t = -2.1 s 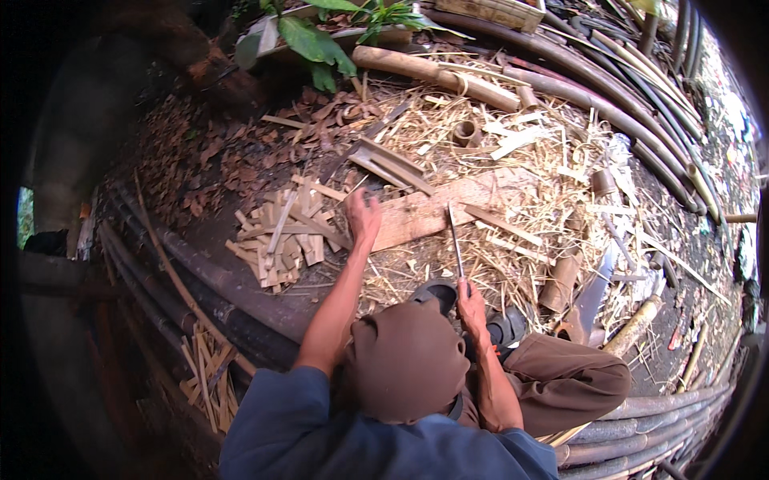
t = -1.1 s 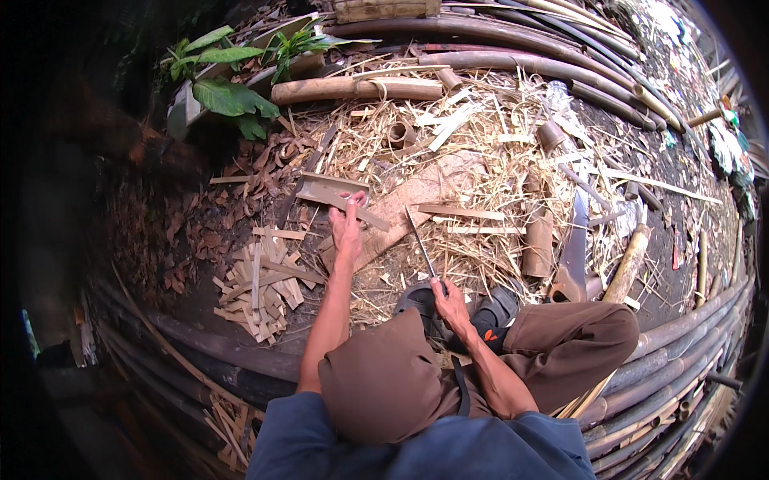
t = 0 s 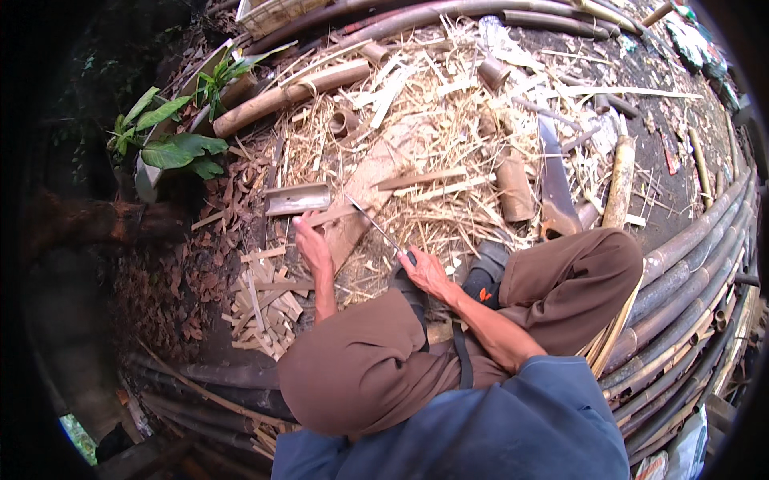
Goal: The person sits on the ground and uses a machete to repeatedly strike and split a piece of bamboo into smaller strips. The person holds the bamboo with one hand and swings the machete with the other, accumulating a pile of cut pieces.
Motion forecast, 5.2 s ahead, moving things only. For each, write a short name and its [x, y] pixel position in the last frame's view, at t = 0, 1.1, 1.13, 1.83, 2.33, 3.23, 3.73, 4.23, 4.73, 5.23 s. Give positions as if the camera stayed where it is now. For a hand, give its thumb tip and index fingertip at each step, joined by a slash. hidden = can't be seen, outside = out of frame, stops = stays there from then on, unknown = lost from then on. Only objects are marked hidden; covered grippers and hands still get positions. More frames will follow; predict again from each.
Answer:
machete: [380, 230] [364, 184] [363, 184] [358, 181] [357, 182] [343, 171] [336, 155] [350, 186] [377, 191] [384, 179]
brown bamboo strip: [332, 216] [364, 209] [364, 209] [366, 204] [364, 205] [362, 197] [341, 185] [365, 201] [366, 190] [381, 188]
left hand: [299, 219]/[308, 215] [376, 206]/[369, 209] [376, 207]/[369, 210] [378, 205]/[373, 197] [378, 205]/[374, 196] [367, 199]/[364, 193] [358, 237]/[336, 217] [342, 241]/[331, 228] [373, 177]/[369, 168] [395, 167]/[388, 161]
right hand: [401, 252]/[411, 255] [388, 215]/[386, 229] [387, 215]/[381, 225] [385, 212]/[383, 231] [382, 213]/[380, 230] [371, 213]/[366, 195] [371, 200]/[378, 171] [373, 209]/[383, 192] [379, 227]/[386, 202] [398, 213]/[404, 213]

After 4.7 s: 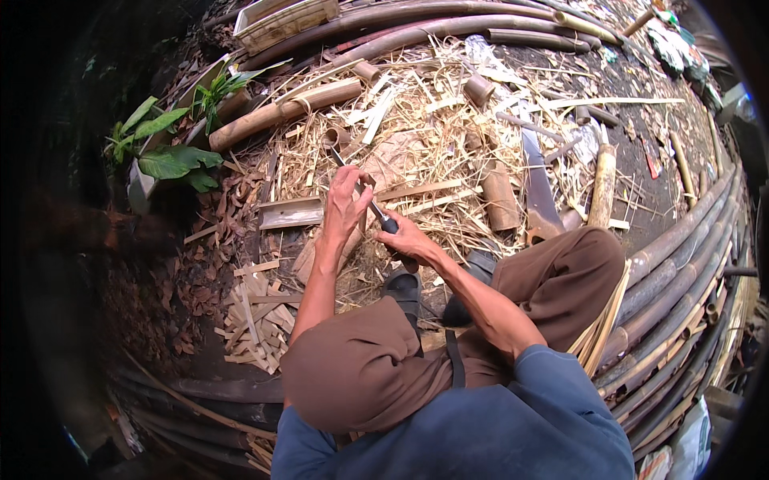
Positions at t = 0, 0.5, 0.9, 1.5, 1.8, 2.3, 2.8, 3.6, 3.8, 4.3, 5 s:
machete: [370, 202] [377, 190] [383, 195] [377, 205] [373, 205] [372, 202] [367, 207] [403, 226] [379, 236] [358, 242] [371, 235]
brown bamboo strip: [362, 198] [375, 197] [384, 187] [380, 174] [373, 180] [363, 195] [353, 187] [316, 205] [329, 218] [329, 222] [334, 216]
left hand: [368, 187]/[364, 178] [389, 177]/[382, 172] [395, 174]/[384, 174] [386, 175]/[374, 177] [389, 174]/[375, 159] [383, 165]/[370, 166] [362, 166]/[355, 168] [280, 207]/[290, 211] [302, 215]/[310, 221] [305, 221]/[319, 232] [311, 210]/[324, 227]
right hand: [373, 235]/[379, 212] [390, 222]/[396, 222] [399, 223]/[402, 221] [402, 231]/[407, 229] [394, 232]/[399, 229] [394, 227]/[400, 220] [401, 223]/[401, 214] [411, 263]/[421, 252] [394, 265]/[403, 258] [375, 264]/[382, 269] [388, 261]/[393, 268]

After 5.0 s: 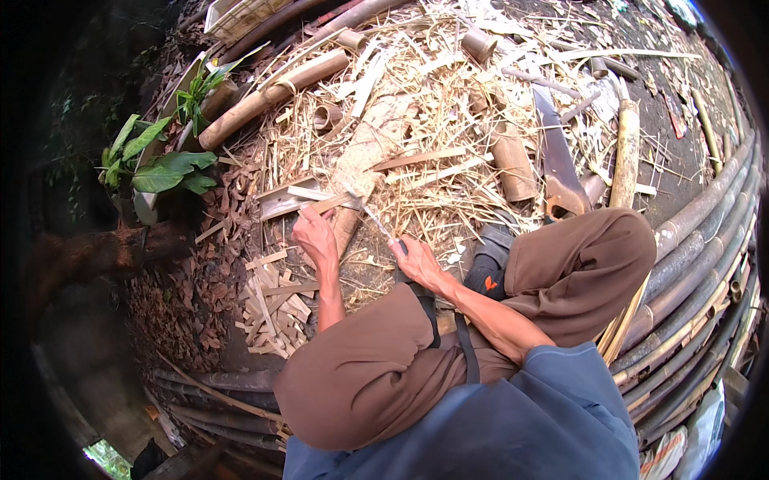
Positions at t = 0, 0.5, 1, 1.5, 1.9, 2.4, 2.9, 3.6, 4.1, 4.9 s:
machete: [374, 217] [383, 210] [413, 191] [425, 183] [421, 194] [415, 200] [405, 222] [349, 248] [394, 218] [364, 175]
brown bamboo strip: [329, 204] [259, 246] [293, 284] stops
flat bamboo strip: [311, 194] [311, 194] [311, 194] [311, 194] [294, 231] [298, 224] [291, 245] [324, 264] [326, 248] [239, 282]
wooden plank: [362, 168] [362, 168] [345, 183] [359, 186] [352, 203] stops
left hand: [303, 203]/[322, 217] [265, 260]/[255, 255] [350, 190]/[325, 182] [389, 208]/[359, 166] [326, 201]/[302, 204] [300, 190]/[304, 190] [302, 213]/[310, 215] [303, 246]/[321, 250] [309, 222]/[316, 218] [373, 196]/[367, 196]
right hand: [394, 244]/[401, 249] [409, 233]/[416, 242] [431, 219]/[438, 223] [440, 222]/[448, 225] [439, 229]/[444, 237] [433, 233]/[439, 238] [411, 246]/[418, 247] [385, 273]/[396, 266] [412, 249]/[422, 249] [389, 214]/[382, 202]

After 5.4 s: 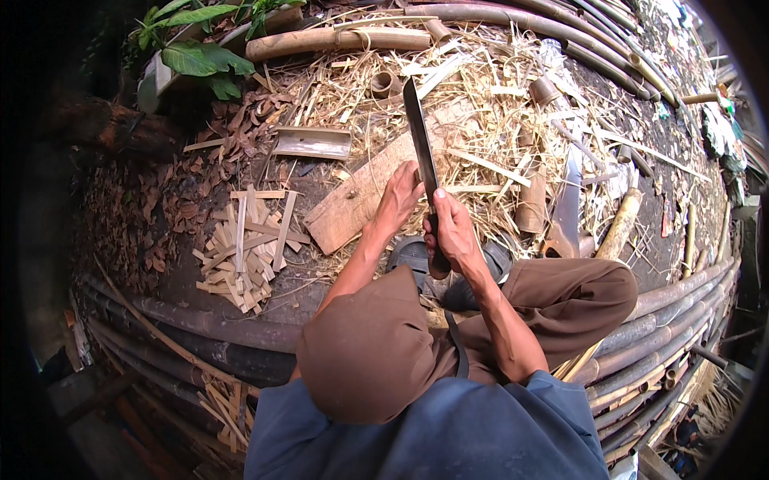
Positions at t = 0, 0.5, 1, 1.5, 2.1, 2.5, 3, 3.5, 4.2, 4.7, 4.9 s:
machete: [422, 148] [419, 144] [413, 138] [412, 130] [435, 126] [404, 157] [378, 175] [417, 185] [410, 199] [406, 195] [401, 190]
flat bamboo strip: [418, 176] [418, 175] [411, 173] [412, 168] [434, 167] [422, 183] [388, 190] [407, 174] [391, 163] [405, 166] [407, 173]
left hand: [427, 183]/[419, 166] [427, 182]/[420, 173] [424, 178]/[417, 174] [425, 174]/[415, 170] [435, 179]/[432, 160] [395, 203]/[383, 178] [400, 199]/[397, 182] [414, 165]/[407, 169] [355, 135]/[342, 130] [392, 152]/[367, 135] [423, 158]/[395, 132]
right hand: [437, 192]/[425, 209] [434, 193]/[421, 201] [430, 194]/[424, 177] [428, 191]/[426, 170] [441, 193]/[438, 173] [425, 203]/[438, 177] [401, 224]/[408, 206] [441, 211]/[438, 202] [437, 257]/[434, 233] [425, 251]/[424, 227] [415, 231]/[417, 208]

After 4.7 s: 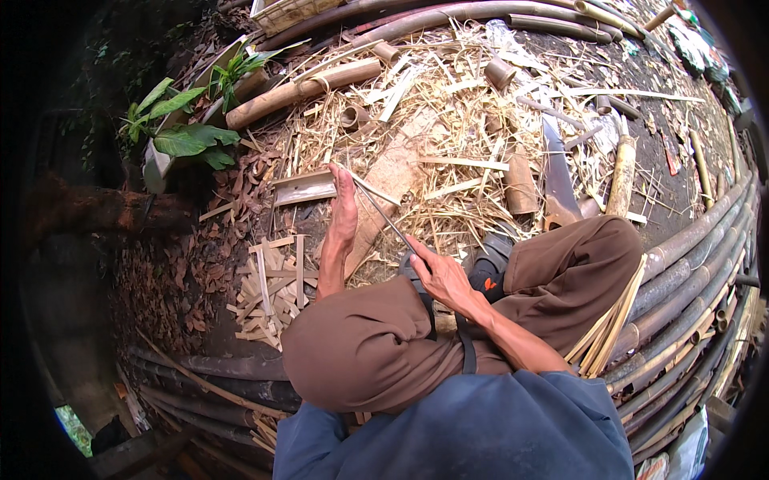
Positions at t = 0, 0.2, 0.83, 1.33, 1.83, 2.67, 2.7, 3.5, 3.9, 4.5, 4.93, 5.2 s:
machete: [382, 214] [379, 210] [400, 185] [404, 185] [408, 190] [388, 201] [390, 202] [375, 221] [396, 226] [383, 219] [367, 235] [391, 229]
flat bamboo strip: [371, 188] [375, 194] [386, 181] [387, 165] [403, 164] [383, 186] [386, 188] [376, 209] [395, 203] [350, 215] [355, 219] [352, 222]
left hand: [346, 181]/[333, 171] [374, 178]/[354, 162] [385, 148]/[379, 142] [393, 150]/[385, 149] [415, 160]/[405, 160] [395, 167]/[388, 169] [396, 168]/[390, 170] [368, 202]/[364, 208] [395, 196]/[390, 200] [326, 211]/[331, 214] [332, 223]/[328, 236] [331, 222]/[334, 230]
right hand: [412, 260]/[408, 238] [402, 244]/[400, 223] [420, 218]/[422, 216] [427, 214]/[427, 207] [418, 207]/[420, 210] [408, 229]/[412, 221] [408, 229]/[412, 223] [400, 257]/[403, 250] [404, 260]/[408, 259] [402, 250]/[409, 241] [398, 265]/[407, 261] [407, 259]/[417, 256]

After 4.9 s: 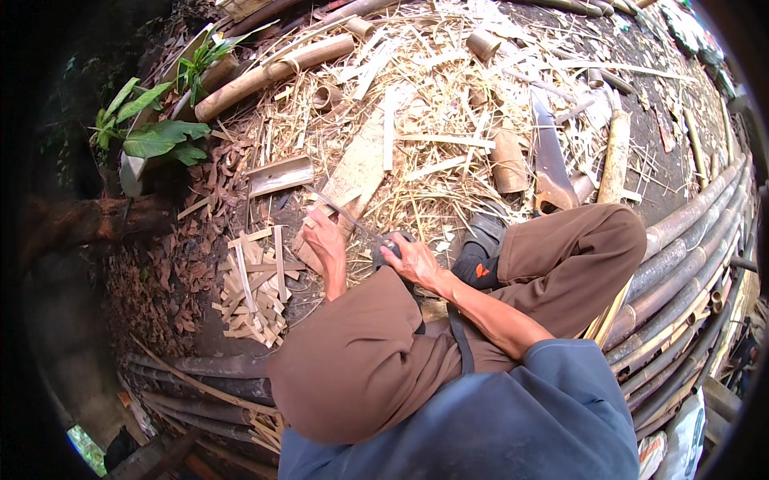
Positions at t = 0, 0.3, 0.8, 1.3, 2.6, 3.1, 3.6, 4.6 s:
machete: [351, 218] [376, 210] [382, 204] [380, 216] [359, 226] [362, 211] [372, 204] [342, 229]
flat bamboo strip: [338, 202] [334, 205] [242, 262] stops
pale bamboo strip: [388, 128] [388, 128] [388, 128] [370, 129] [325, 235] [313, 222] [312, 213] [319, 223]
left hand: [312, 207]/[310, 220] [311, 207]/[316, 214] [308, 230]/[308, 228] [379, 154]/[382, 151] [330, 247]/[328, 243] [316, 232]/[292, 226] [326, 198]/[317, 192] [309, 234]/[320, 229]
right hand: [384, 249]/[394, 244] [394, 242]/[404, 238] [401, 235]/[411, 235] [410, 242]/[419, 230] [399, 249]/[415, 239] [393, 228]/[410, 230] [398, 222]/[411, 232] [385, 239]/[401, 242]

